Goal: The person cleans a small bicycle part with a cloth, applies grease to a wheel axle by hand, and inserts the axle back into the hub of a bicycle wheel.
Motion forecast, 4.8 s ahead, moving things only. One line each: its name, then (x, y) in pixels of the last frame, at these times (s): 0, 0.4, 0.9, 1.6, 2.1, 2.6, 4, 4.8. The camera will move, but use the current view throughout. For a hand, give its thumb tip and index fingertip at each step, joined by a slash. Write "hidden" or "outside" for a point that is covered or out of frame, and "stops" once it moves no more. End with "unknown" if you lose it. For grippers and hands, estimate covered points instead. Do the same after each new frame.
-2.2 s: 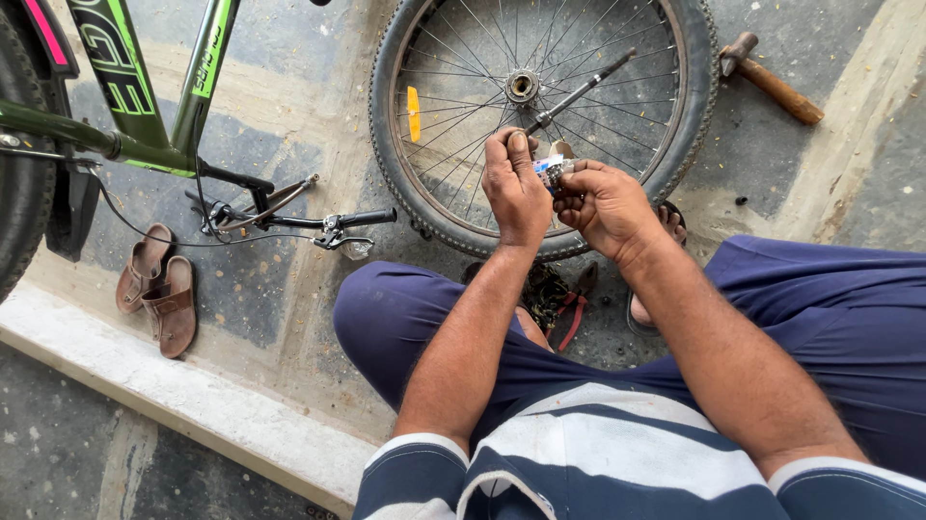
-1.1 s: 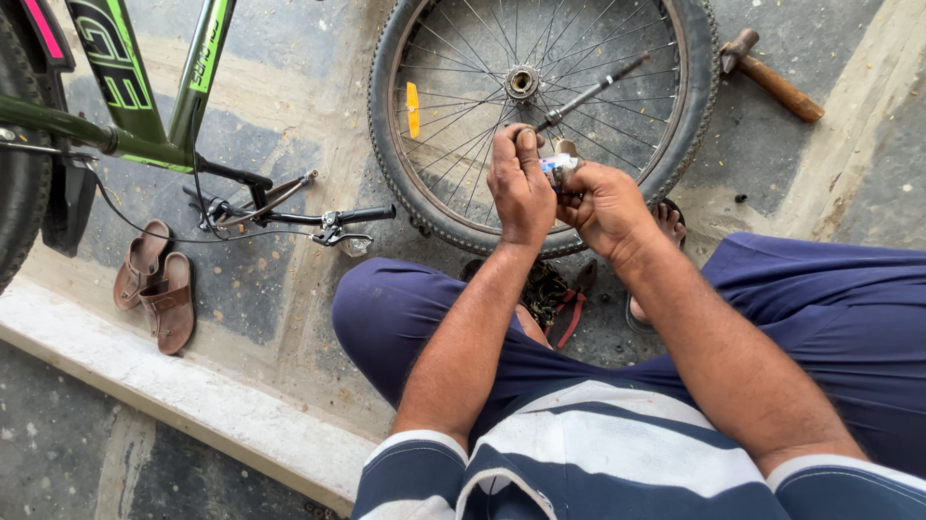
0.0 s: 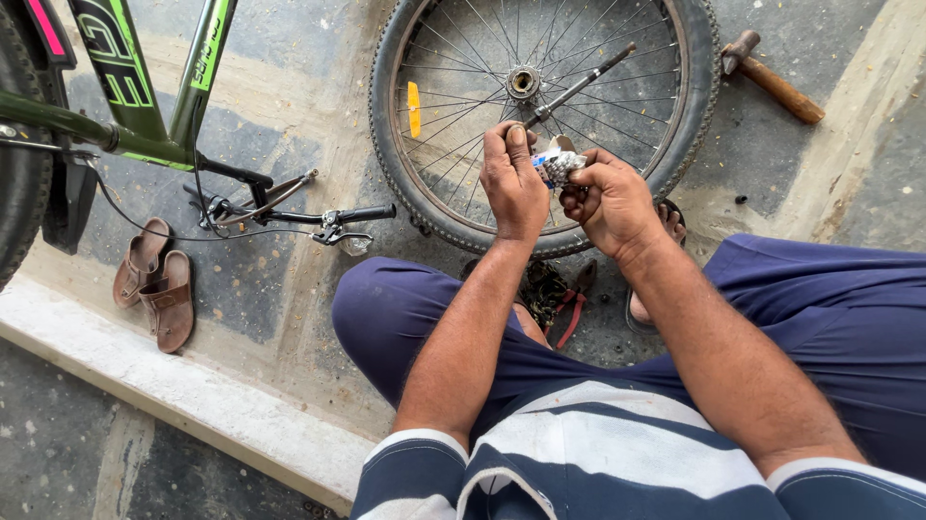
steel wheel axle: (579, 87) (590, 92) (589, 94) (590, 98) (595, 100) (587, 93) (586, 107) (582, 107)
left hand: (517, 129)/(523, 131) (527, 131)/(532, 133) (529, 131)/(532, 134) (531, 130)/(534, 132) (538, 132)/(537, 129) (531, 128)/(533, 129) stops
right hand: (577, 174)/(577, 161) (568, 172)/(566, 167) (573, 178)/(567, 165) (579, 170)/(571, 165) (568, 181)/(562, 167) (584, 174)/(573, 166) (567, 181)/(558, 162) (570, 183)/(567, 169)

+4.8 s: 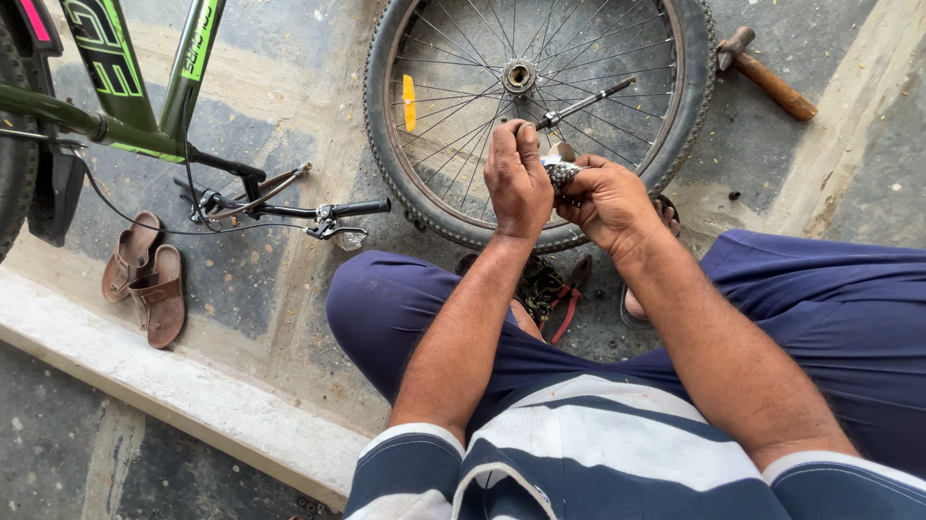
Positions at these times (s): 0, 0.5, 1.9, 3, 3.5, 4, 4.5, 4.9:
steel wheel axle: (583, 104) (571, 98) (572, 99) (581, 104) (575, 100) (571, 98) (572, 91) (532, 102)
small blue and white packet of ball bearings: (558, 172) (556, 170) (555, 172) (556, 172) (554, 171) (543, 166) (553, 171) (753, 94)
left hand: (529, 128)/(530, 132) (517, 125)/(519, 131) (520, 126)/(522, 128) (527, 126)/(527, 130) (519, 125)/(521, 130) (506, 134)/(523, 145) (505, 135)/(525, 142) (479, 142)/(494, 145)
right hand: (569, 180)/(566, 166) (575, 169)/(558, 162) (563, 174)/(557, 166) (561, 183)/(557, 167) (564, 184)/(567, 172) (548, 181)/(561, 179) (551, 179)/(564, 175) (738, 115)/(746, 111)

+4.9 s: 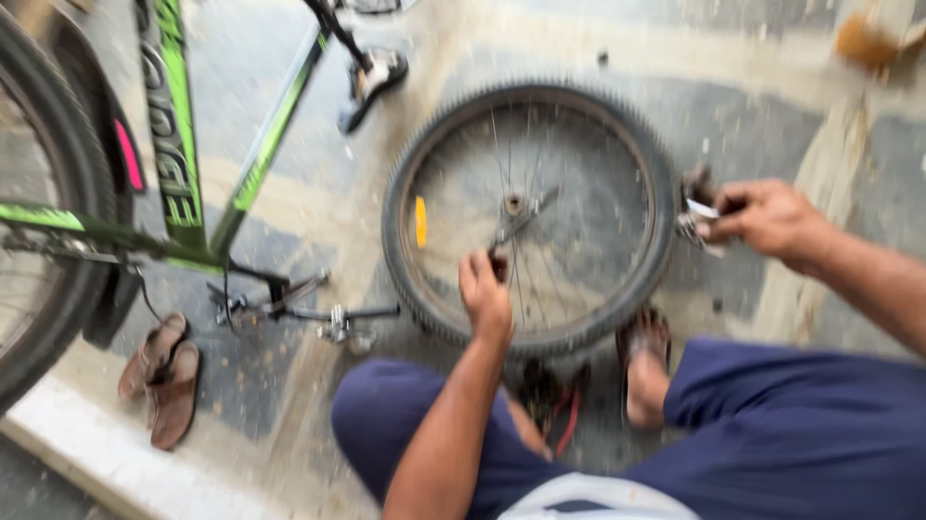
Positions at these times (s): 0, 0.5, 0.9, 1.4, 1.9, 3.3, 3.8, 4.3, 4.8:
steel wheel axle: (522, 221) (526, 228) (521, 215) (508, 212) (499, 216) (512, 223) (512, 224) hidden hidden
small blue and white packet of ball bearings: (699, 224) (747, 249) (709, 274) stops
left hand: (477, 253)/(491, 255) (485, 250)/(493, 255) (487, 230)/(488, 235) (492, 203)/(489, 200) (491, 203)/(490, 202) (504, 221)/(505, 216) (506, 220)/(505, 216) stops
right hand: (701, 234)/(708, 231) (727, 246)/(739, 245) (731, 253)/(749, 246) (626, 194)/(623, 187) (535, 236)/(534, 230) (533, 232)/(526, 228) (534, 230)/(525, 228) (532, 233)/(524, 230) (530, 237)/(523, 233)

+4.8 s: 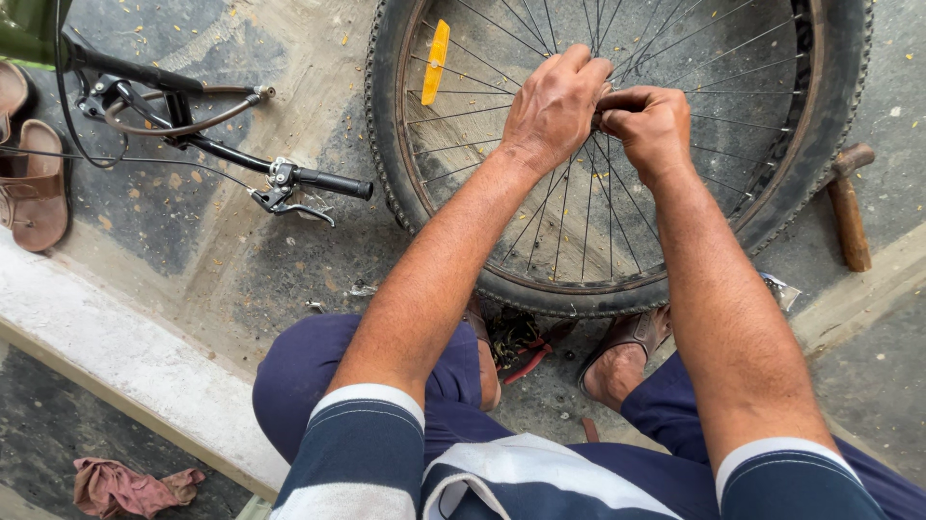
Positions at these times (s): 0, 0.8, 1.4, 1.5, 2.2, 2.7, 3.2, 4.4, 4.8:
steel wheel axle: hidden (597, 104) (598, 103) (598, 104) hidden hidden hidden hidden (658, 123)
left hand: (602, 85)/(599, 76) (602, 84)/(597, 76) (601, 85)/(597, 75) (600, 86)/(595, 78) (587, 100)/(603, 104) (588, 100)/(606, 101) (585, 97)/(600, 95) (583, 93)/(599, 93) (596, 109)/(624, 40)
right hand: (606, 114)/(599, 101) (597, 135)/(610, 126) (613, 144)/(624, 98) (625, 131)/(630, 101) (618, 98)/(606, 91) (619, 98)/(605, 96) (611, 102)/(606, 97) (666, 96)/(679, 93) (858, 267)/(874, 265)

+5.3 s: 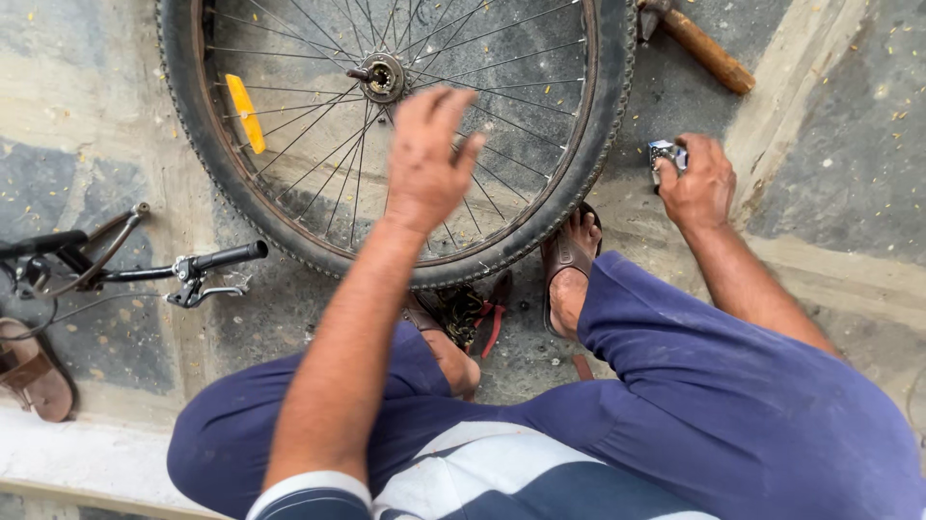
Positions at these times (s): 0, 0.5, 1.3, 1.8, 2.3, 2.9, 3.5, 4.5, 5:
small blue and white packet of ball bearings: (667, 156) (633, 314) (471, 401) (473, 361) (468, 359) (465, 388) (447, 400) (450, 419) (448, 425)
left hand: (483, 139)/(468, 93) (601, 312)/(590, 219) (481, 346)/(476, 304) (478, 322)/(476, 280) (466, 303)/(468, 267) (470, 309)/(478, 265) (455, 304)/(458, 279) (447, 296)/(459, 292) (447, 303)/(455, 302)
right hand: (665, 161)/(680, 147) (664, 248)/(650, 234) (536, 285)/(516, 284) (514, 281)/(511, 271) (514, 290)/(501, 280) (498, 318)/(508, 291) (487, 359)/(483, 313) (473, 364)/(472, 339) (470, 369)/(473, 352)

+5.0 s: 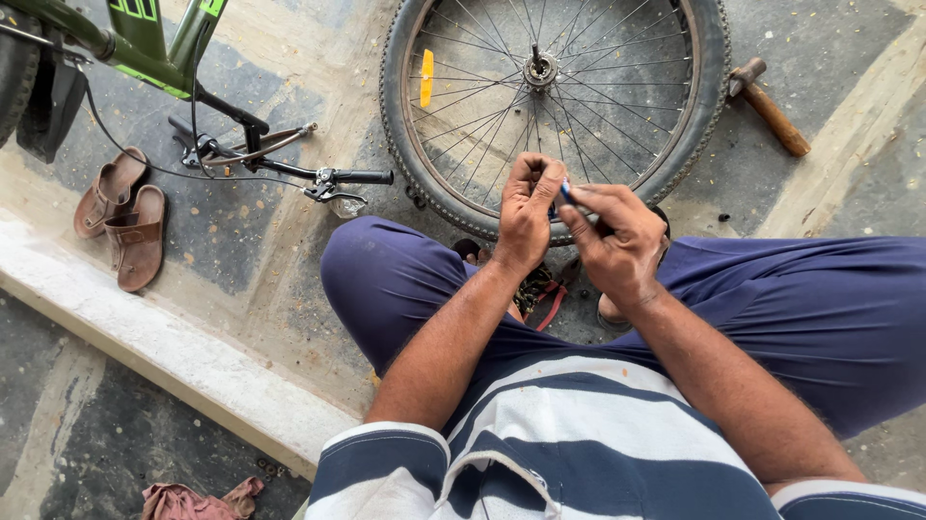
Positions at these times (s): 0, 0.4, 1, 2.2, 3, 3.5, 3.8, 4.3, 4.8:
steel wheel axle: (537, 59) (537, 59) (537, 59) (526, 70) (526, 85) stops
small blue and white packet of ball bearings: (561, 196) (556, 189) (408, 147) hidden hidden (384, 378) (370, 420) (397, 423) hidden
left hand: (555, 168)/(558, 175) (536, 162)/(555, 173) (384, 124)/(397, 116) (385, 366)/(392, 362) (387, 389)/(397, 375) (396, 369)/(379, 358) (388, 409)/(370, 393) (379, 393)/(358, 382) (407, 103)/(394, 83)
right hand: (564, 210)/(573, 191) (550, 220)/(557, 197) (588, 187)/(584, 184) (525, 62)/(511, 62) (552, 66)/(537, 61) unknown

